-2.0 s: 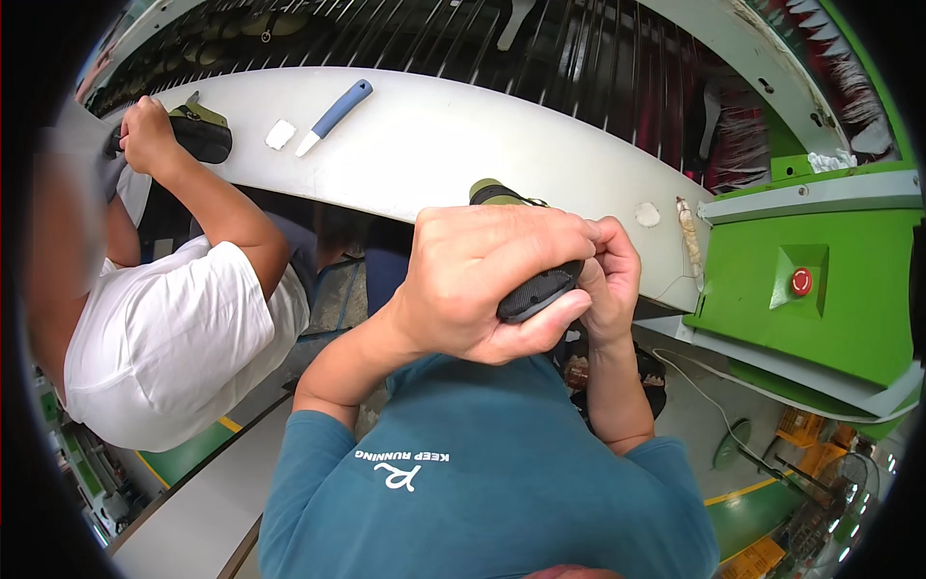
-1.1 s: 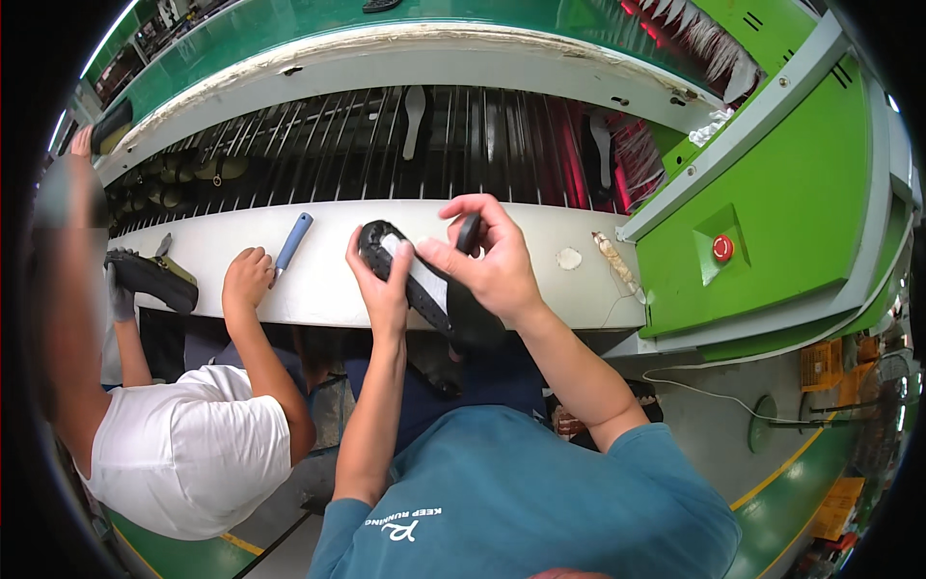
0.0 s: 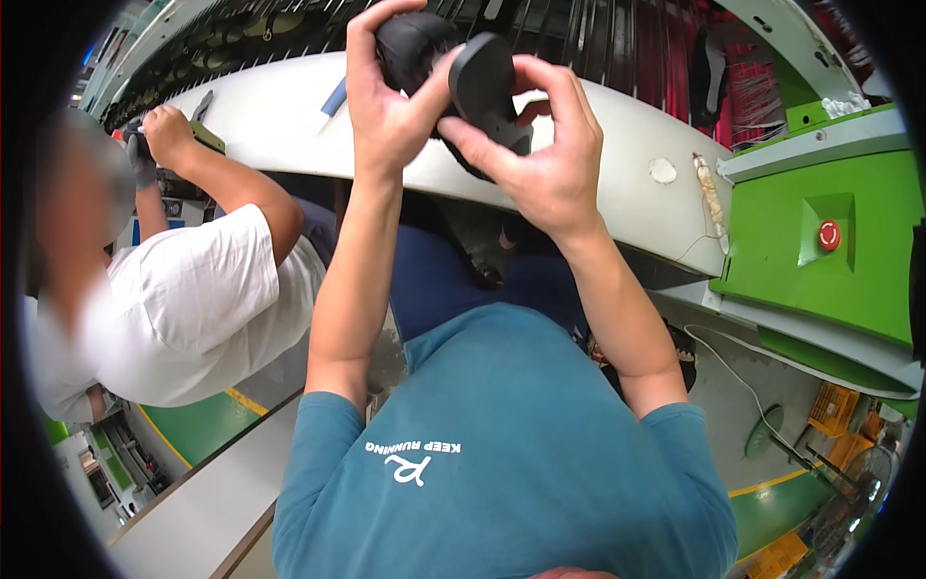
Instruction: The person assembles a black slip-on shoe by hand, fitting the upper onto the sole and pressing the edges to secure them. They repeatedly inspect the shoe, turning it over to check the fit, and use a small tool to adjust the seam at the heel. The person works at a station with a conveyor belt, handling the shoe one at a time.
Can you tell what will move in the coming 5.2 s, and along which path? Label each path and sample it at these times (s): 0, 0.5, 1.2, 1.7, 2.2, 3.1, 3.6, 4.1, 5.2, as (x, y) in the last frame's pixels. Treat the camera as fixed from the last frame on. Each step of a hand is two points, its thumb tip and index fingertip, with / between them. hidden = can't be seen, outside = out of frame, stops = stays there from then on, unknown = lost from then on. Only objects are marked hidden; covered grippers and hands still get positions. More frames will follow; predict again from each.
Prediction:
black and olive shoe with sole: (460, 87) (442, 90) (466, 91) (461, 88) (464, 95) (450, 127) (498, 142) (457, 170) (470, 201)
left hand: (449, 43)/(424, 2) (346, 29)/(403, 9) (379, 12)/(434, 0) (444, 44)/(430, 11) (478, 63)/(442, 26) (466, 125)/(419, 58) (547, 194)/(495, 70) (476, 215)/(418, 124) (462, 222)/(425, 189)
right hand: (449, 131)/(508, 62) (418, 104)/(464, 45) (443, 108)/(488, 52) (447, 115)/(486, 60) (455, 125)/(489, 70) (456, 180)/(474, 89) (540, 164)/(519, 92) (459, 177)/(466, 127) (471, 217)/(491, 194)

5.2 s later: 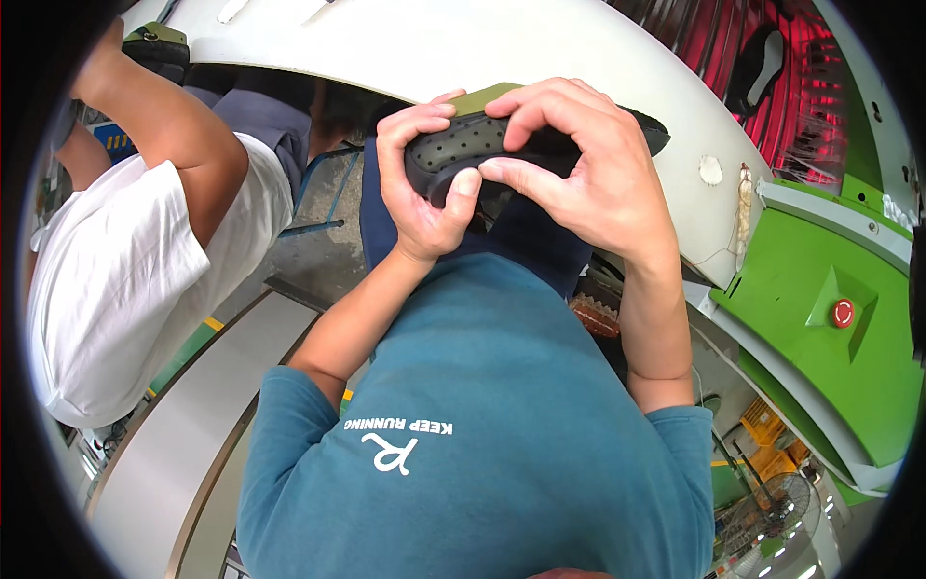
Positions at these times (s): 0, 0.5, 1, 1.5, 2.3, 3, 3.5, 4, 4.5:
black and olive shoe with sole: (499, 148) (529, 128) (549, 118) (548, 124) (583, 123) (532, 66) (548, 68) (540, 70) (545, 63)
left hand: (482, 171)/(439, 117) (478, 141)/(456, 92) (524, 132)/(509, 92) (505, 139)/(490, 102) (548, 141)/(574, 67) (414, 71)/(398, 20) (419, 74)/(419, 42) (418, 60)/(414, 38) (469, 44)/(440, 34)
right hand: (496, 170)/(531, 147) (575, 152)/(606, 132) (572, 131)/(596, 87) (602, 127)/(593, 87) (698, 78)/(670, 50) (706, 89)/(684, 62) (634, 109)/(645, 98) (627, 97)/(650, 92) (598, 81)/(631, 55)

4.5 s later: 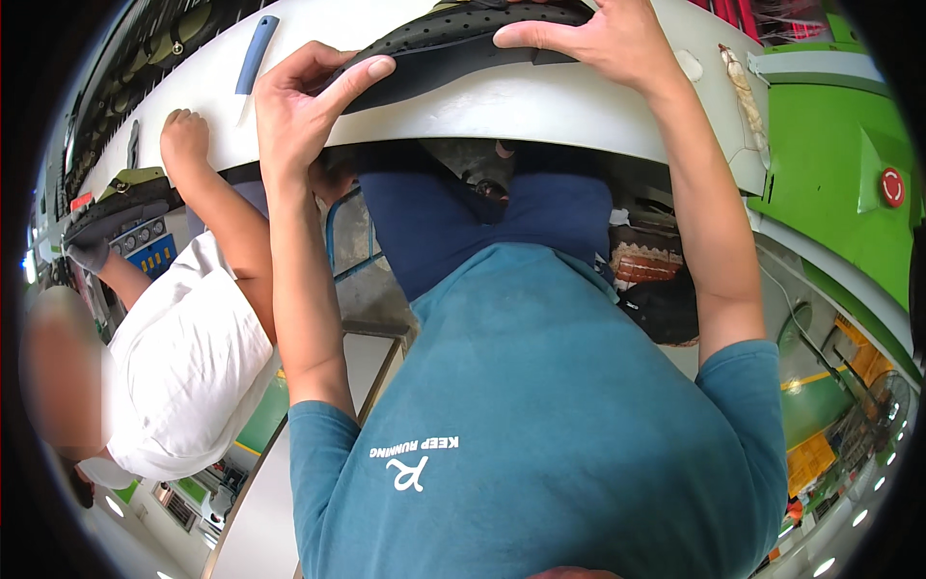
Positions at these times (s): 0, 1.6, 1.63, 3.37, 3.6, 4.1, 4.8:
black and olive shoe with sole: (456, 46) (418, 37) (414, 36) (419, 22) (411, 27) hidden hidden
left hand: (382, 67)/(357, 69) (377, 23)/(345, 62) (370, 17)/(342, 61) (296, 5)/(344, 33) (289, 9)/(342, 33) (295, 5)/(344, 22) outside/(341, 25)
right hand: (511, 37)/outside (423, 12)/outside (419, 6)/outside outside outside unknown

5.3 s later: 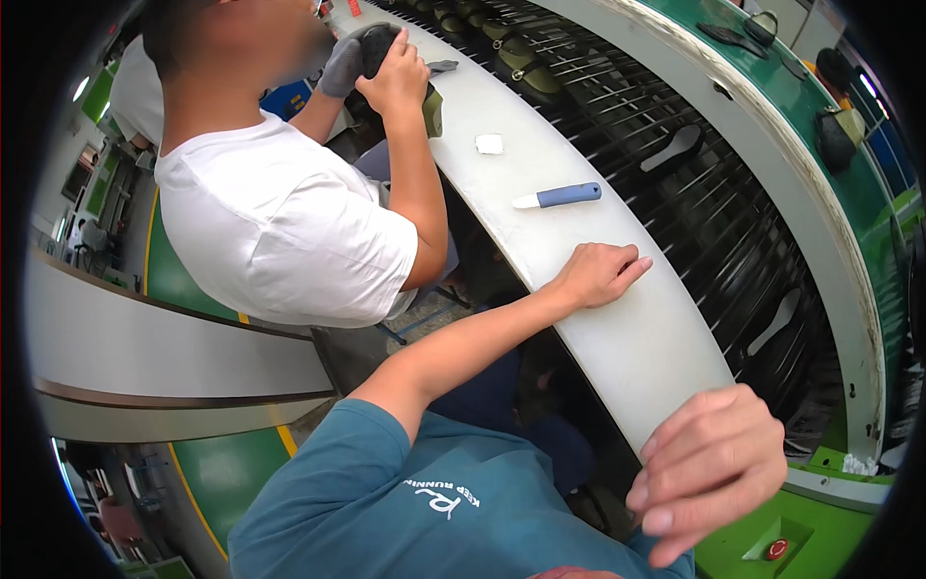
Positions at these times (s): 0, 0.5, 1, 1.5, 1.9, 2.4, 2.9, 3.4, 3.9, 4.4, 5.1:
left hand: (647, 264)/(622, 274) (651, 284)/(626, 286) (651, 289)/(627, 289) (650, 288)/(627, 288) (647, 288)/(627, 287) (644, 289)/(625, 285) (639, 282)/(621, 279) (636, 279)/(616, 276) (637, 282)/(616, 278) (640, 284)/(620, 281) (645, 291)/(627, 288)
right hand: (641, 555)/(643, 521) (582, 549)/(575, 551) outside outside outside outside/(709, 577) (779, 565)/(723, 552) (794, 565)/(724, 554) (788, 573)/(727, 560) (784, 570)/(716, 557) outside

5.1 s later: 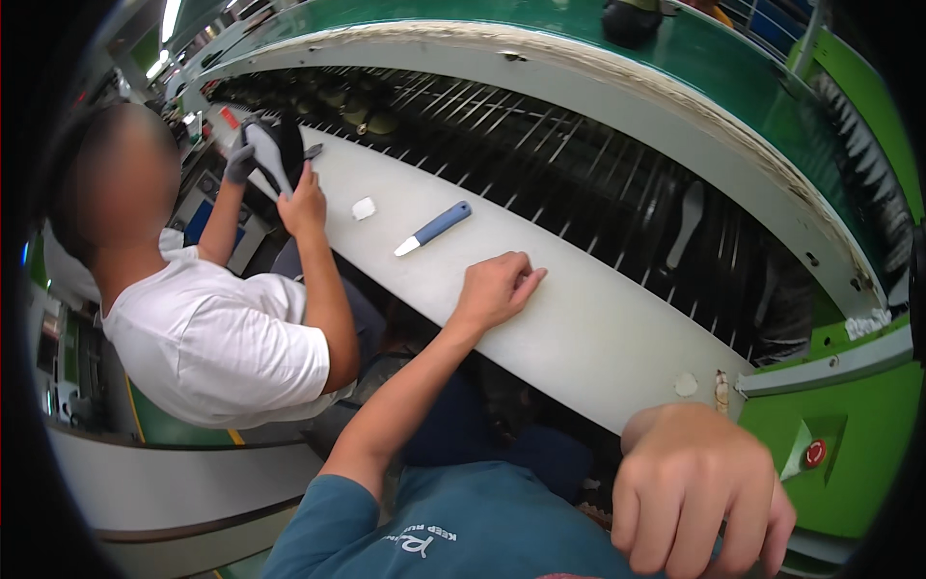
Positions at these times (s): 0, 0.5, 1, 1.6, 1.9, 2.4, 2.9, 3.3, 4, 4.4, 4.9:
left hand: (540, 272)/(523, 278) (543, 273)/(526, 279) (545, 274)/(527, 281) (550, 279)/(532, 284) (555, 279)/(538, 284) (558, 282)/(542, 285) (564, 281)/(547, 284) (568, 279)/(551, 280) (577, 290)/(560, 289) (585, 293)/(569, 291) (575, 293)/(560, 290)
right hand: (779, 570)/(714, 548) outside/(707, 554) outside/(715, 559) outside outside/(652, 578) outside outside (581, 538)/(585, 495) (786, 144)/(791, 137) (818, 162)/(829, 160) (822, 178)/(814, 154)

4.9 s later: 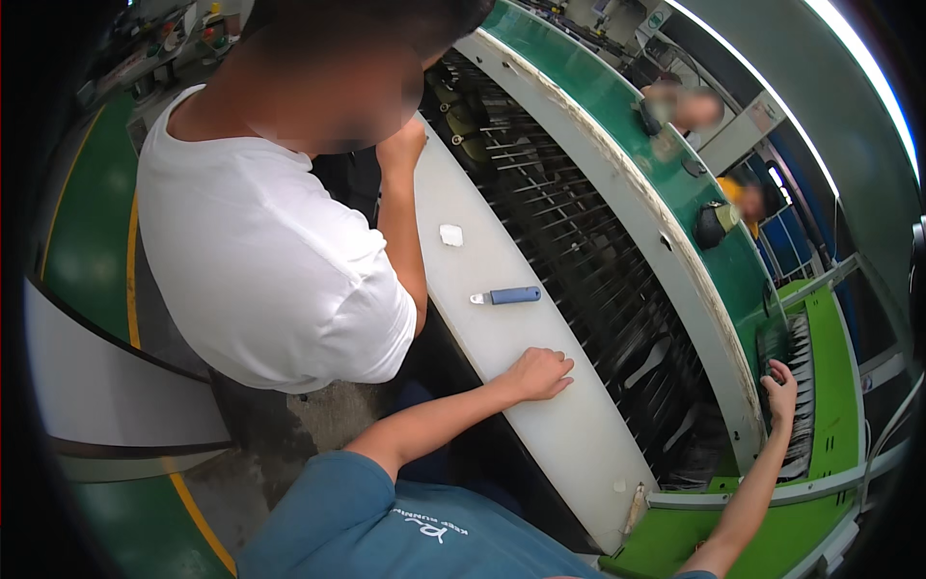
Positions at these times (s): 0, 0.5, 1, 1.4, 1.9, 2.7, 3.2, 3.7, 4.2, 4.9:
black and olive shoe upper with gray underside: (647, 365) (647, 365) (649, 357) (634, 362) (588, 418) (608, 450) (605, 456) (617, 444) (621, 446) (624, 448)
black rubber sole: (771, 347) (764, 348) (768, 339) (761, 342) (762, 330) (724, 440) (635, 492) (598, 486) stops
left hand: (573, 384)/(563, 376) (603, 393)/(604, 380) (625, 397)/(641, 385) (636, 370)/(643, 359) (625, 428)/(635, 392) (639, 453)/(650, 432) (635, 455)/(647, 440) (637, 436)/(649, 430) (636, 462)/(653, 439) (643, 467)/(651, 439)
right hand: (771, 389)/(775, 370) (764, 371)/(769, 359) (771, 361)/(774, 355) (766, 357)/(768, 353) (766, 352)/(768, 347) (741, 445)/(745, 438) (644, 499)/(639, 505) (616, 486)/(614, 483) stops

